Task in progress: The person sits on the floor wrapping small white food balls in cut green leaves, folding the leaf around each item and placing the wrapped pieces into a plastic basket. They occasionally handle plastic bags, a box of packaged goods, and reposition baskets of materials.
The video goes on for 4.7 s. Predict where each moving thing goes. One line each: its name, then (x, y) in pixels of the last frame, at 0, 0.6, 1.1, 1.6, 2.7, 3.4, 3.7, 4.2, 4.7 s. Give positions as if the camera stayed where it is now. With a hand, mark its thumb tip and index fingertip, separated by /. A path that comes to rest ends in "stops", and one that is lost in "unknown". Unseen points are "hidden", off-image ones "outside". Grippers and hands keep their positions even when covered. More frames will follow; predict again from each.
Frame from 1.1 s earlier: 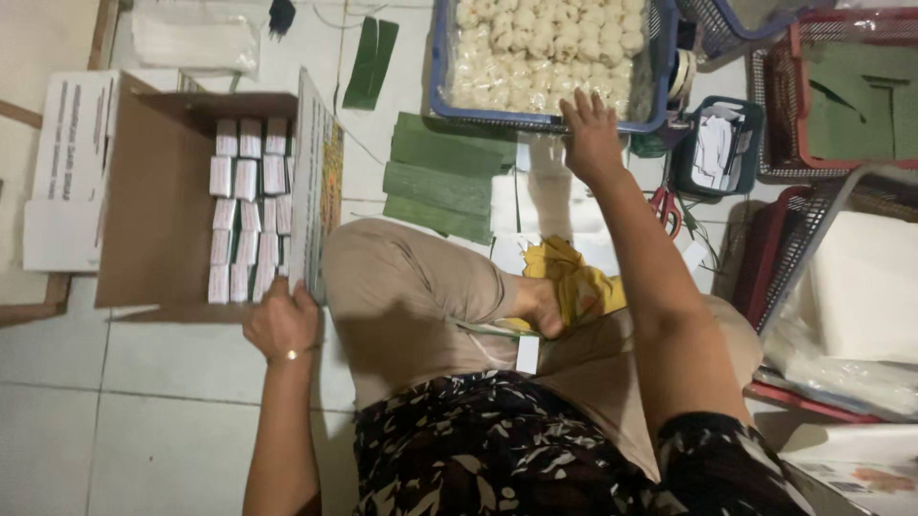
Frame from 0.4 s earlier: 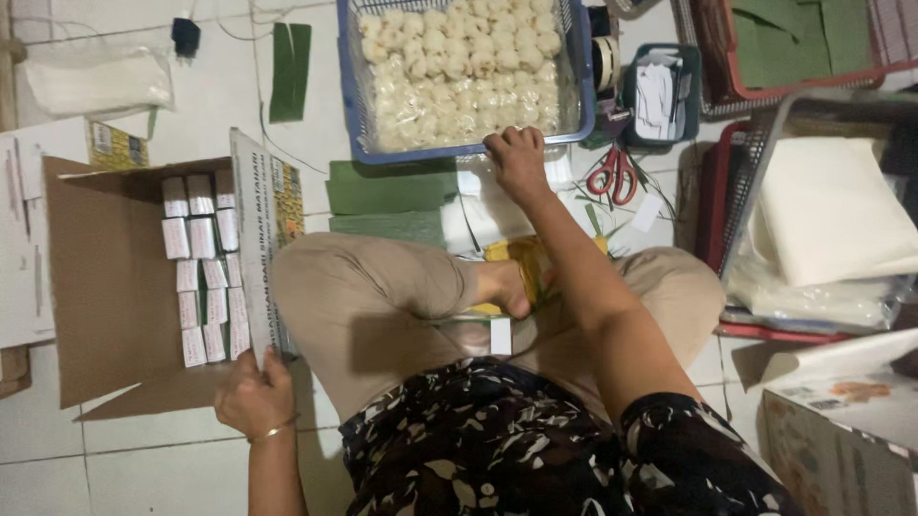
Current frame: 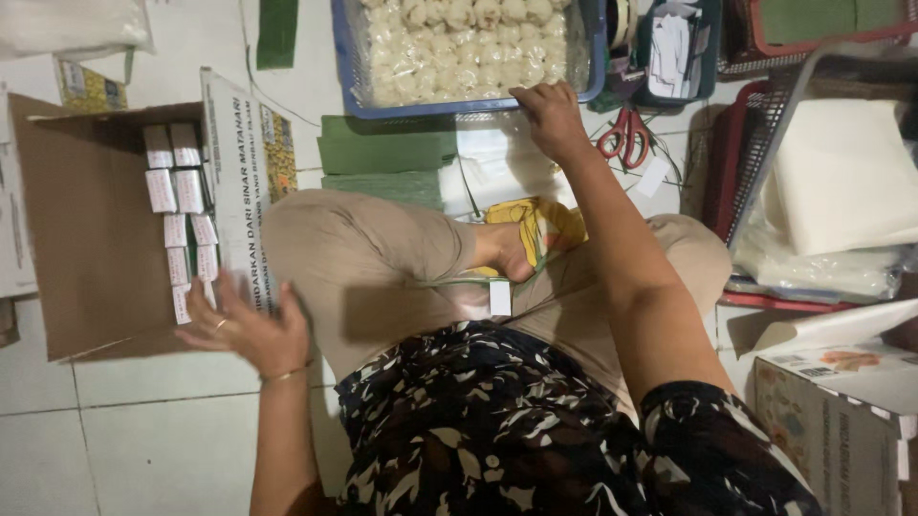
small clear plastic wrapper: (495, 176) (494, 179) (492, 200) (475, 207) outside (397, 19) (469, 143) (468, 221) (424, 222)
white food ball: hidden hidden hidden hidden hidden (402, 44) (467, 145) (481, 186) (435, 210)
left hand: (287, 284)/(235, 269) (461, 205)/(460, 202) (470, 204)/(462, 203) (462, 190)/(452, 178) (423, 15)/outside (432, 73)/(428, 63) (457, 129)/(448, 109) (434, 208)/(444, 178) (415, 196)/(421, 128)
right hand: (519, 103)/(508, 86) (525, 160)/(525, 134) (518, 198)/(517, 165) (492, 205)/(490, 193) (489, 200)/(485, 187) (492, 191)/(489, 180) (492, 174)/(497, 143) (488, 202)/(490, 164) (454, 222)/(443, 200)

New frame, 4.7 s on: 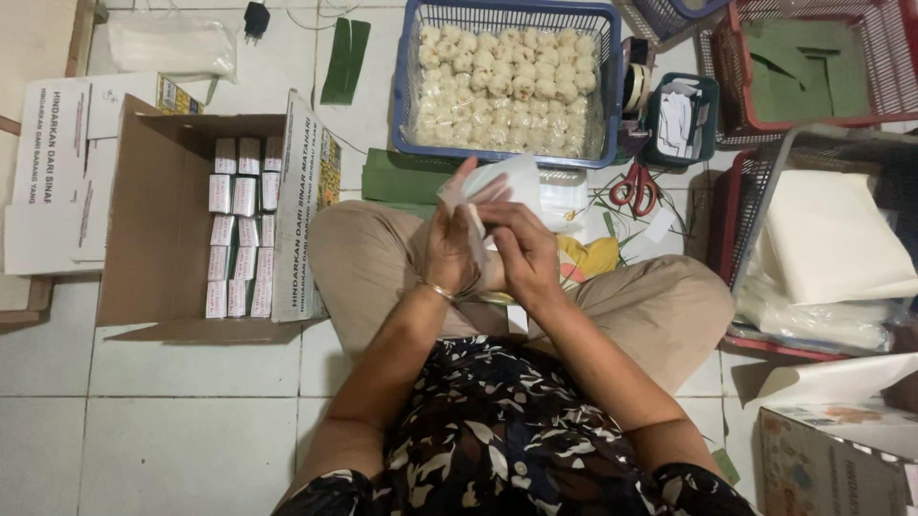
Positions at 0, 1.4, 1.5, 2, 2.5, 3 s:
small clear plastic wrapper: (491, 204) (506, 222) (495, 227) (548, 218) (553, 219) (500, 221)
white food ball: (476, 224) (507, 235) (496, 235) (552, 228) (558, 228) (491, 220)
cut green leaf strip: (404, 178) (404, 178) (404, 178) (404, 178) (426, 175) (458, 225)
left hand: (463, 208)/(470, 157) (506, 227)/(502, 208) (503, 225)/(494, 212) (420, 188)/(410, 182) (392, 171)/(383, 170) (442, 192)/(481, 205)
right hand: (493, 235)/(485, 215) (515, 242)/(535, 207) (511, 245)/(521, 215) (560, 219)/(552, 205) (562, 217)/(563, 205) (502, 226)/(502, 206)

